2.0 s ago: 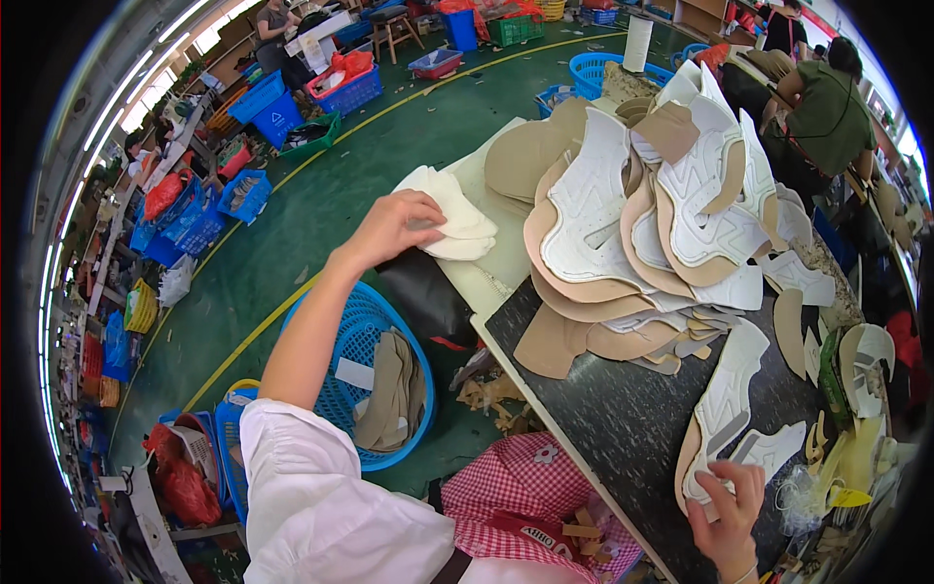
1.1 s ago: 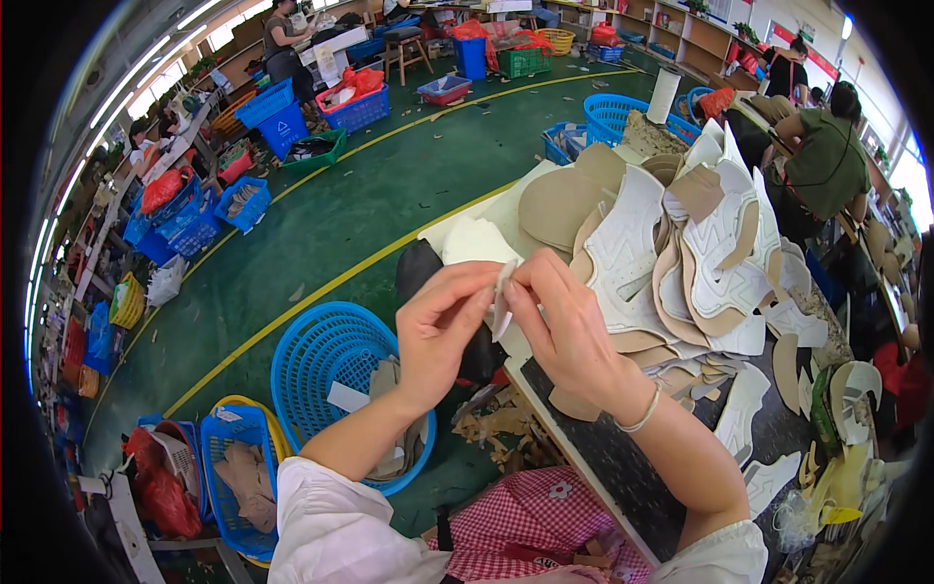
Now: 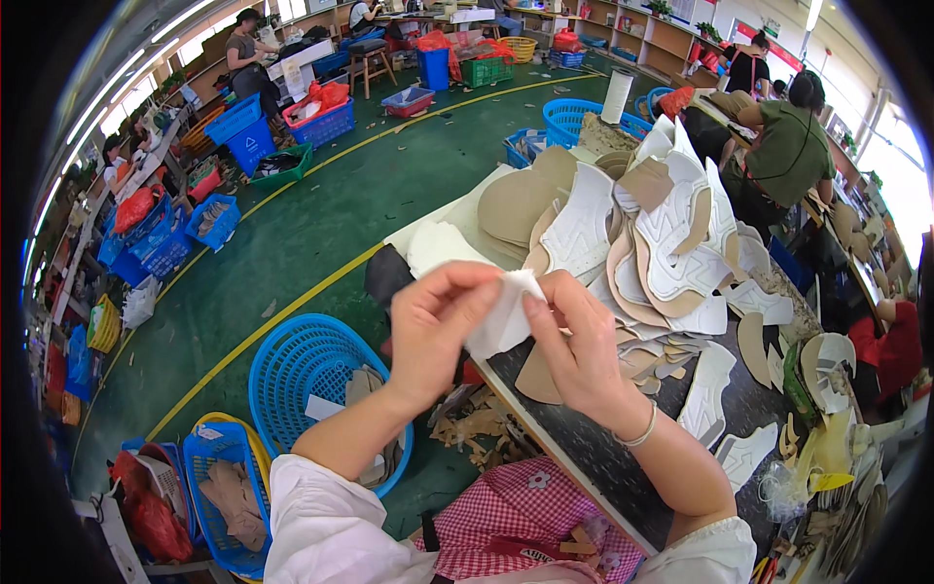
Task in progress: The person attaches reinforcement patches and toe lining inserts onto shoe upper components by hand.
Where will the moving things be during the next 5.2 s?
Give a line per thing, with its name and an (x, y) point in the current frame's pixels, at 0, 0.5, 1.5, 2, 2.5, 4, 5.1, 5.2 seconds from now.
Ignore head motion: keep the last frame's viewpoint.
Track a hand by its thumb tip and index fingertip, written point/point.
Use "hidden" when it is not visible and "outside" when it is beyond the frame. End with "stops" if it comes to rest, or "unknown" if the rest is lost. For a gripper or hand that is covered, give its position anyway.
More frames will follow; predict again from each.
white shoe upper with grey strips: (705, 404) (705, 404) (705, 404) (757, 427) (756, 435) (714, 444) (697, 444) (694, 443)
white toe reinforcement patch: (504, 314) (545, 252) (697, 491) (695, 487) (693, 474) (670, 498) (657, 496) (652, 494)
left hand: (493, 292)/(499, 279) (284, 265)/(282, 255) (665, 475)/(686, 445) (661, 481)/(692, 445) (657, 518)/(679, 507) (589, 519)/(641, 504) (530, 270)/(535, 257) (505, 224)/(513, 211)
right hand: (526, 309)/(534, 304) (608, 240)/(594, 251) (699, 503)/(699, 495) (691, 522)/(700, 506) (683, 515)/(683, 502) (645, 554)/(641, 530) (637, 524)/(654, 482) (640, 526)/(651, 486)

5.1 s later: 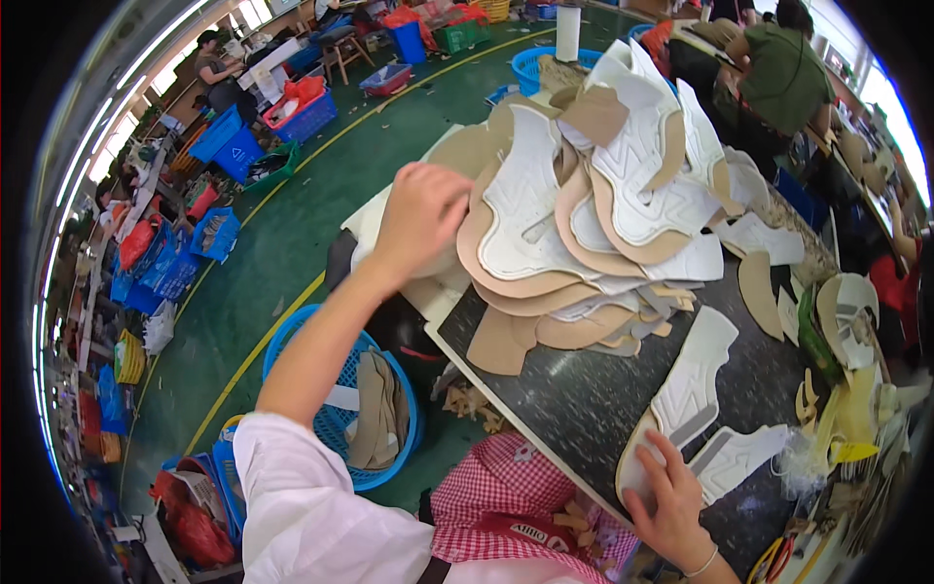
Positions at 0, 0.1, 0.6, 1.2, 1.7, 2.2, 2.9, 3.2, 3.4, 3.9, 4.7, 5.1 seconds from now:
white shoe upper with grey strips: (679, 412) (676, 409) (670, 410) (685, 432) (685, 432) (685, 432) (685, 432) (685, 432) (685, 432) (692, 409) (674, 414) (672, 424)
white toe reinforcement patch: (639, 470) (635, 467) (636, 472) (664, 492) (664, 492) (664, 492) (664, 492) hidden hidden hidden hidden hidden
stack of tan toe linings: (464, 149) (455, 152) (443, 176) (446, 177) (364, 73) (756, 286) (786, 322) stops
tan toe lining: hidden hidden hidden hidden hidden hidden (674, 465) (637, 488) (637, 490) (627, 488) (641, 490) (628, 477)
left hand: (470, 228)/(474, 213) (447, 184)/(454, 169) (392, 154)/(393, 154) (427, 162)/(424, 152) (366, 90)/(340, 71) (741, 293)/(735, 262) (689, 432)/(711, 388) (636, 454)/(670, 414) (634, 457)/(668, 420) (627, 448)/(672, 425) (549, 525)/(632, 517) (617, 439)/(622, 431)
right hand: (627, 498)/(640, 451) (630, 500)/(639, 455) (632, 498)/(637, 460) (500, 249)/(506, 210) (526, 266)/(525, 227) (760, 313)/(775, 295) (697, 484)/(706, 463) (674, 494)/(684, 484) (674, 496)/(682, 489) (649, 528)/(658, 499) (647, 551)/(652, 542) (624, 535)/(611, 517)

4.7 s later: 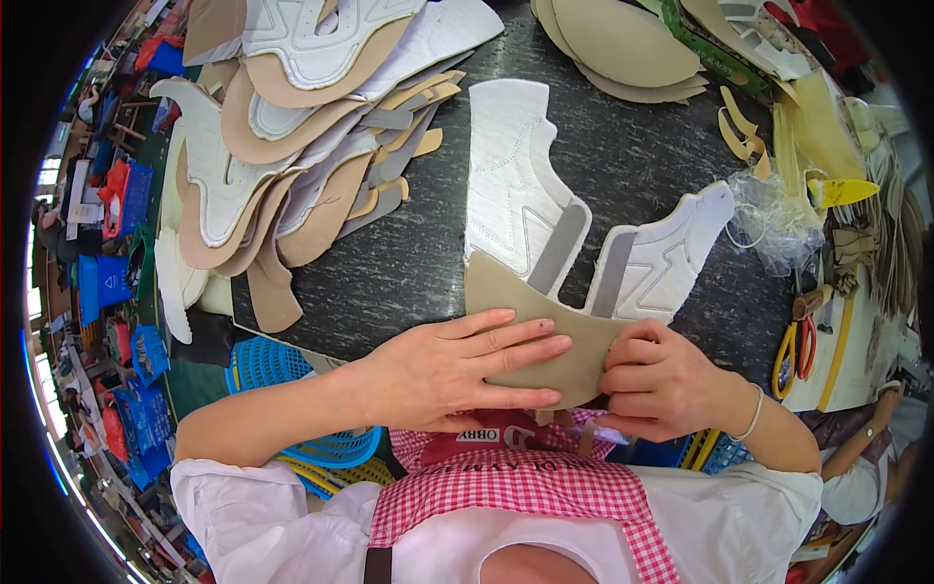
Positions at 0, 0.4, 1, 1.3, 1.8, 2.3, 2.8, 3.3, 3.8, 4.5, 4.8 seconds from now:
white shoe upper with grey strips: (533, 241) (549, 247) (586, 139) stops
tan toe lining: (562, 343) (539, 334) (514, 395) stops
white shoe upper with tan edging: (309, 55) (309, 55) (498, 230) (529, 247) (511, 298) (511, 298) (511, 298) (504, 270) (531, 294) (534, 310) (534, 310)
white shoe upper with tan heel patch: hidden hidden (411, 12) (617, 100) (617, 100) (617, 100) (617, 100) (618, 109) (544, 57) (432, 8) (432, 8)
grey reinforcement strip: hidden hidden hidden hidden (502, 327) (424, 383) (584, 305) (589, 289) (581, 322) (594, 321) (594, 321)
grey reinforcement strip: hidden hidden hidden hidden hidden hidden hidden hidden hidden (452, 251) (519, 189)
tan oblong strip: hidden hidden hidden hidden hidden hidden hidden hidden hidden (371, 223) (404, 236)
left hand: (473, 433)/(559, 390) (457, 320)/(455, 306) (427, 348)/(463, 328) (406, 153)/(425, 115) (482, 337)/(500, 302) (416, 408)/(410, 318) (559, 351)/(574, 309) (558, 345)/(560, 324) (559, 410)/(573, 378) (415, 275)/(420, 255) (452, 299)/(428, 261)
right hand: (608, 418)/(606, 407) (574, 402)/(539, 393) (602, 419)/(593, 421) (532, 406)/(512, 341) (520, 343)/(517, 332) (558, 431)/(567, 435) (599, 298)/(621, 290) (642, 209)/(641, 187) unknown

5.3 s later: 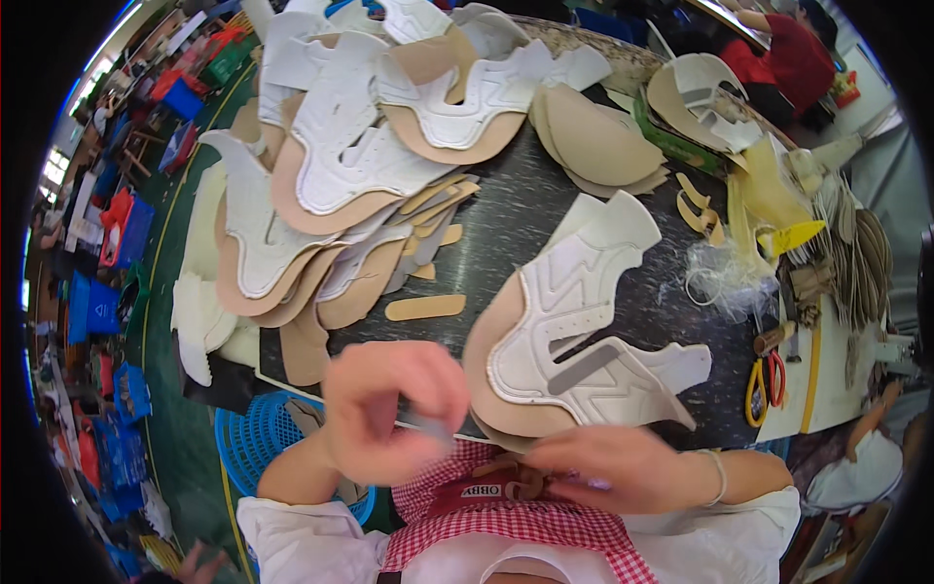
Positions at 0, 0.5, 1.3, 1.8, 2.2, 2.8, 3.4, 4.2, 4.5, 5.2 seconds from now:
white shoe upper with tan edging: (537, 358) (537, 358) (544, 359) (568, 348) (565, 371) (565, 371) (565, 371) (565, 371) (565, 371) (657, 314)
grey reinforcement strip: (426, 426) (574, 324) (566, 319) stops
white toe reinforcement patch: (191, 327) (191, 327) (191, 327) (191, 327) (148, 341) (494, 353) (489, 331) (543, 363) (560, 481) (548, 486)
left hand: (439, 454)/(424, 412) (549, 336)/(559, 311) (460, 415)/(522, 371) (324, 375)/(308, 359) (163, 358)/(154, 350) (476, 372)/(501, 331) (400, 275)/(435, 259) (506, 494)/(526, 445) (523, 469)/(509, 409) (521, 495)/(521, 480)
right hand: (547, 484)/(537, 461) (597, 323)/(610, 328) (679, 242)/(674, 234) (598, 433)/(585, 409) (598, 409)/(587, 395) (498, 375)/(504, 362) (568, 441)/(571, 438) (597, 535)/(572, 461) (586, 497)/(572, 452) (678, 381)/(673, 356)

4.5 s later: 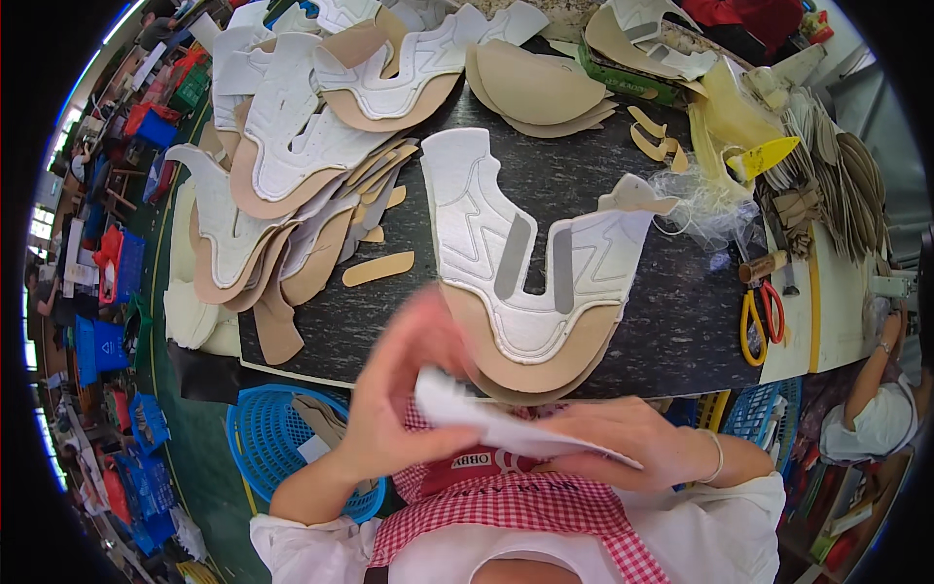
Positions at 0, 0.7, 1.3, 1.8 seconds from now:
white shoe upper with tan edging: (528, 318) (613, 242) (509, 349) (509, 349)
white toe reinforcement patch: (511, 428) (514, 440) (537, 455) (521, 386)
left hand: (471, 417)/(450, 354) (493, 453)/(490, 437) (483, 460)/(493, 435) (482, 387)/(485, 318)
right hand: (564, 452)/(537, 401) (656, 317)/(647, 291) (582, 489)/(570, 440) (580, 363)/(564, 338)

